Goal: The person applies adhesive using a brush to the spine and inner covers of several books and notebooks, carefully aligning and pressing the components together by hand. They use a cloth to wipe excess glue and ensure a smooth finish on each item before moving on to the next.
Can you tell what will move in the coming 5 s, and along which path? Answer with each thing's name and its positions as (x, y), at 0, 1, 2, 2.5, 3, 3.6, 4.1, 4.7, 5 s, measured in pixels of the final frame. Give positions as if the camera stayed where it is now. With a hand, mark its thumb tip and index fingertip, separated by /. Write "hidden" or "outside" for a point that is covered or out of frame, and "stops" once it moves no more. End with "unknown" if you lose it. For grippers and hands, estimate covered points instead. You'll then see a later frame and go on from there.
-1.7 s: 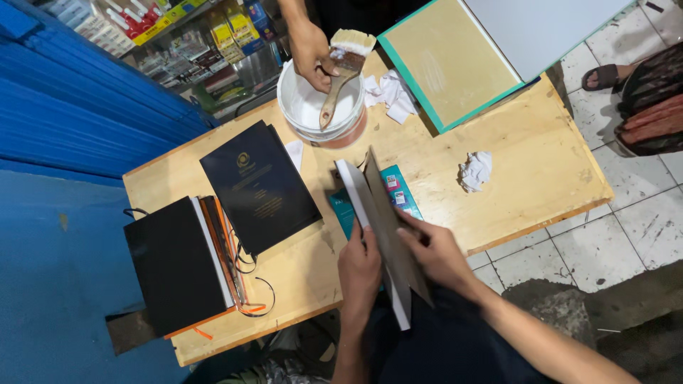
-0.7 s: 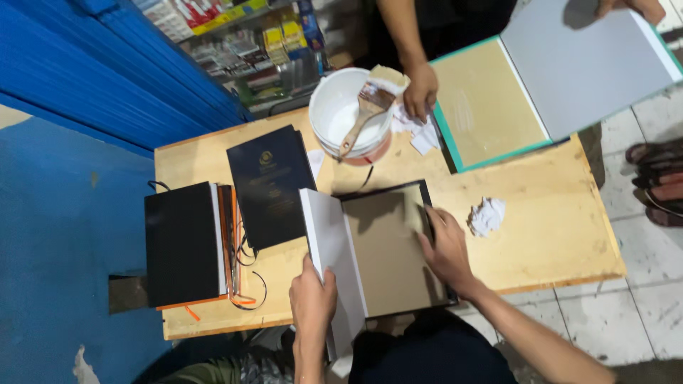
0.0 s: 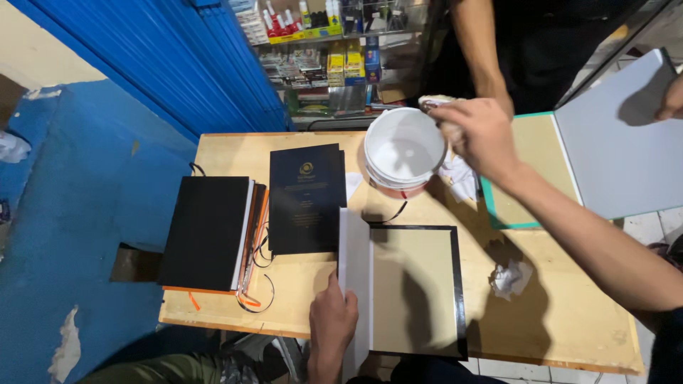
dark hardcover book with white pages: (393, 290) (389, 281) (386, 274) (383, 269) (385, 276) (391, 277) (397, 276) (396, 288) (397, 291)
wooden-handled glue brush: (446, 115) (407, 112) (438, 212) (399, 313) (391, 212) (447, 229) (441, 218) (394, 314) (394, 383)
left hand: (348, 289)/(337, 270) (346, 287)/(337, 266) (344, 284)/(325, 257) (344, 282)/(330, 261) (345, 287)/(333, 264) (346, 290)/(334, 268) (350, 291)/(337, 268) (355, 290)/(340, 264) (355, 285)/(346, 267)
right hand: (450, 134)/(435, 112) (404, 115)/(404, 107) (438, 213)/(432, 200) (409, 310)/(390, 312) (388, 216)/(388, 204) (449, 229)/(455, 224) (447, 228)/(443, 211) (398, 324)/(384, 314) outside

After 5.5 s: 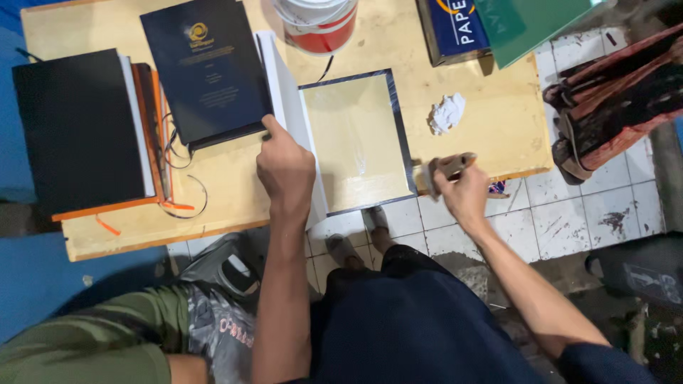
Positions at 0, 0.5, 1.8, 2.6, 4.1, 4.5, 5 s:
dark hardcover book with white pages: (334, 139) (333, 129) (341, 125) (339, 138) (330, 137) stops
wooden-handled glue brush: (441, 171) (410, 139) (394, 41) (376, 74) (398, 173) (422, 21) outside
left hand: (291, 145)/(275, 128) (291, 145)/(272, 126) (299, 144)/(282, 129) (296, 148)/(274, 130) (296, 147)/(274, 130) (288, 144)/(258, 123) (282, 151)/(260, 137)
right hand: (432, 174)/(440, 165) (402, 154)/(400, 142) (398, 59)/(378, 52) (382, 86)/(366, 73) (393, 177)/(398, 167) (424, 20)/(426, 2) outside

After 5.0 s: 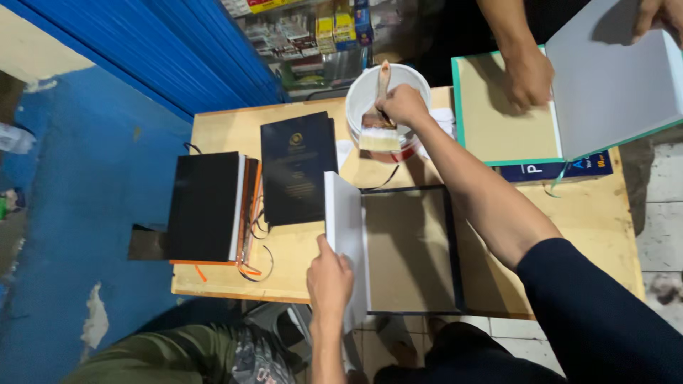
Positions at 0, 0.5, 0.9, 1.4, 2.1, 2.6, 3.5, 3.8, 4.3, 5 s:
dark hardcover book with white pages: (384, 249) (389, 251) (388, 256) (381, 251) (377, 251) (373, 253) (388, 215) (375, 249) (367, 240) (372, 251)
left hand: (340, 255)/(326, 239) (344, 257)/(329, 244) (346, 261)/(334, 240) (381, 247)/(370, 233) (377, 247)/(383, 247) (383, 259)/(351, 222) (365, 265)/(365, 236) (369, 253)/(395, 244) (367, 250)/(374, 240) (359, 250)/(347, 236)
right hand: (376, 105)/(387, 106) (463, 258)/(464, 257) (442, 269)/(453, 280) (390, 277)/(403, 277) (384, 276)/(397, 276) (380, 219)/(373, 218) (408, 140)/(387, 176) (410, 290)/(403, 243) (371, 308)/(379, 258) (406, 291)/(411, 261)

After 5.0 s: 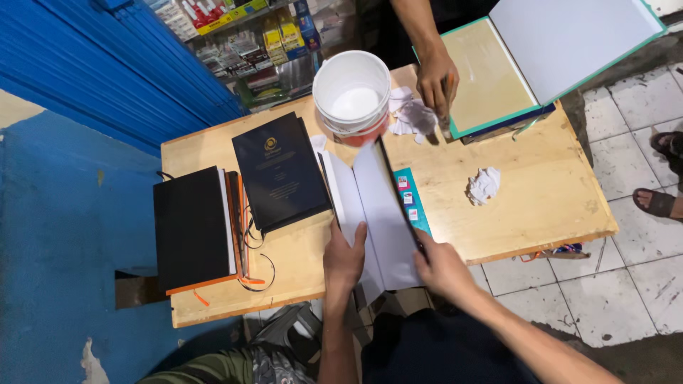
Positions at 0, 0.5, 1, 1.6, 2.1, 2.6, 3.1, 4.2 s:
dark hardcover book with white pages: (371, 222) (350, 220) (381, 229) (377, 228) (377, 227) (384, 223) (386, 222) (390, 234)
left hand: (359, 223)/(344, 216) (361, 223)/(344, 219) (335, 247)/(326, 238) (331, 246)/(321, 241) (329, 248)/(318, 240) (350, 244)/(340, 237) (351, 243)/(341, 235) (357, 258)/(347, 242)
right hand: (411, 250)/(409, 221) (368, 285)/(365, 243) (452, 244)/(446, 222) (360, 212)/(357, 189) (359, 207)/(359, 186) (316, 139)/(314, 172) (314, 144)/(322, 167) (361, 193)/(357, 175)

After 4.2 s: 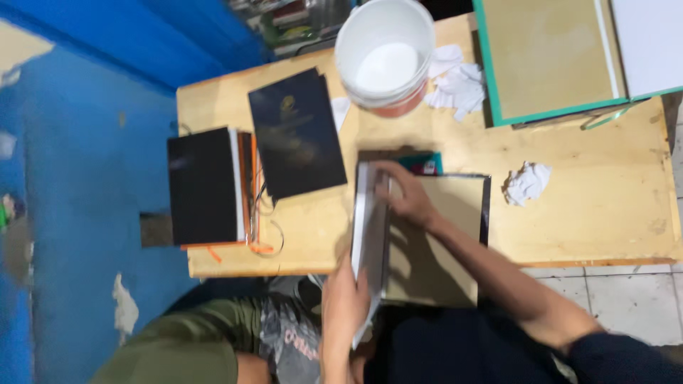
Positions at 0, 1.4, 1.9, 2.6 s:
dark hardcover book with white pages: (406, 245) (426, 244) (412, 237) (407, 233)
left hand: (363, 271)/(355, 248) (380, 306)/(367, 286) (384, 301)/(345, 263) (357, 275)/(350, 253)
right hand: (379, 192)/(378, 169) (404, 209)/(405, 193) (403, 205)/(407, 199) (425, 216)/(415, 194)

